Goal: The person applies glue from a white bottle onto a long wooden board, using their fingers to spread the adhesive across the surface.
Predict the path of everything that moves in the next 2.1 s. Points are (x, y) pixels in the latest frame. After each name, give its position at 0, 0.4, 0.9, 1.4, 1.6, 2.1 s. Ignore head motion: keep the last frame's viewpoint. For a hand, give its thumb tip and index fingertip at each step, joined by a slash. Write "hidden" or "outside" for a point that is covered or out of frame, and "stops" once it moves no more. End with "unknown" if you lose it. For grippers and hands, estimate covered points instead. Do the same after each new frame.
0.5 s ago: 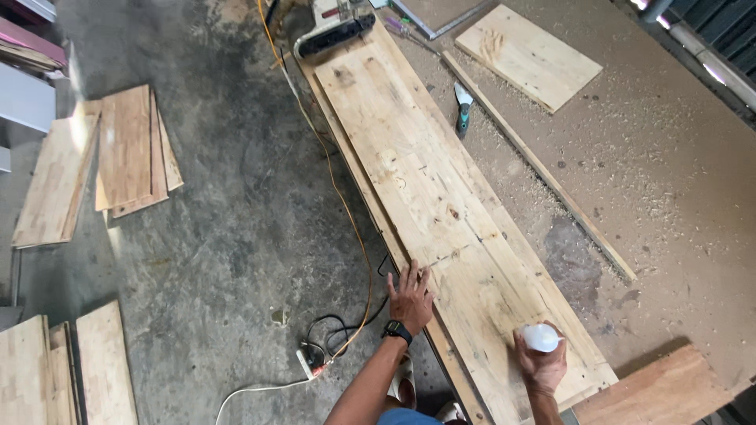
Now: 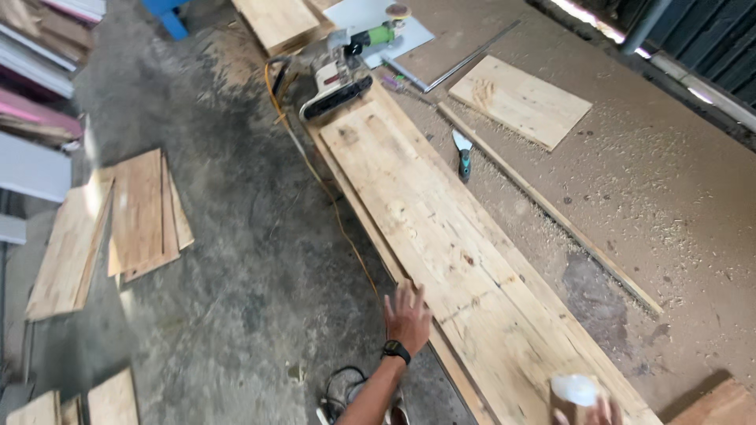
left hand: (430, 311)/(421, 285) (370, 203)/(351, 193) (370, 195)/(352, 179) stops

